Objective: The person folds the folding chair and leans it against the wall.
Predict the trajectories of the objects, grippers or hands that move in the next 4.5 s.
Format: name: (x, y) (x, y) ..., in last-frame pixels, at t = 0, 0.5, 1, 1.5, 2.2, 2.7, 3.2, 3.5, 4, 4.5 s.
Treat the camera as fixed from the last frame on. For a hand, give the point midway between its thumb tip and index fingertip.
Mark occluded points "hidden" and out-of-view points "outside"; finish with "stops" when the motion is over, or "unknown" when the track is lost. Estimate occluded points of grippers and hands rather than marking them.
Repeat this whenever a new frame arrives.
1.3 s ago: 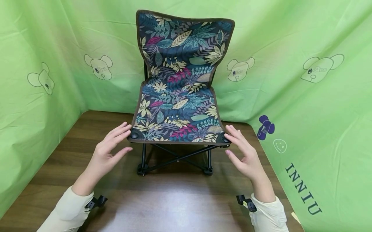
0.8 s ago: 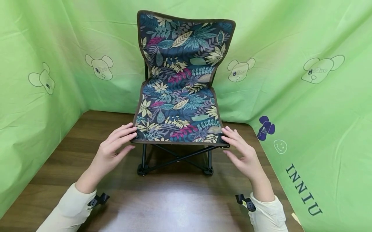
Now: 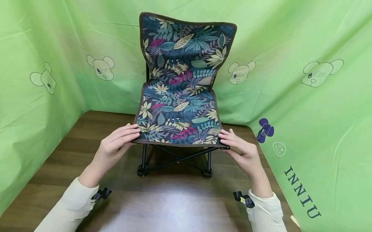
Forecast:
left hand: (146, 138) (150, 134) (151, 130) (153, 128) (155, 126) (156, 122) (159, 114) (159, 112) (162, 109) (165, 106)
right hand: (232, 146) (231, 143) (230, 139) (227, 137) (225, 132) (223, 131) (220, 122) (217, 121) (215, 117) (215, 115)

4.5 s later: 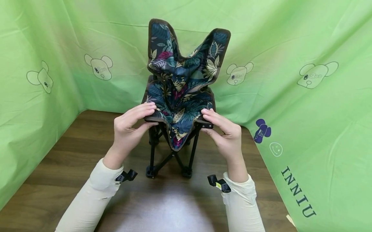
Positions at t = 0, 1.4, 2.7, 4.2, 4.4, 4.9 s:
leaf-patterned folding chair: (180, 98) (185, 92) (185, 92) (186, 89) stops
left hand: (165, 117) (175, 108) (179, 109) (185, 105) (186, 105) (188, 103)
right hand: (213, 123) (210, 115) (205, 116) (202, 111) stops

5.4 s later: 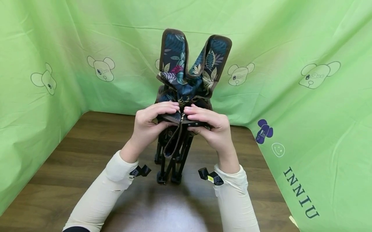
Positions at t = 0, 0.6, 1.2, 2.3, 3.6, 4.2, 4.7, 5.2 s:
left hand: (187, 117) (183, 119) (183, 119) (172, 115) (155, 137) (163, 149) (168, 153) (170, 154)
right hand: (199, 124) (201, 126) (202, 125) (213, 123) (227, 128) (213, 137) (206, 142) (200, 153)

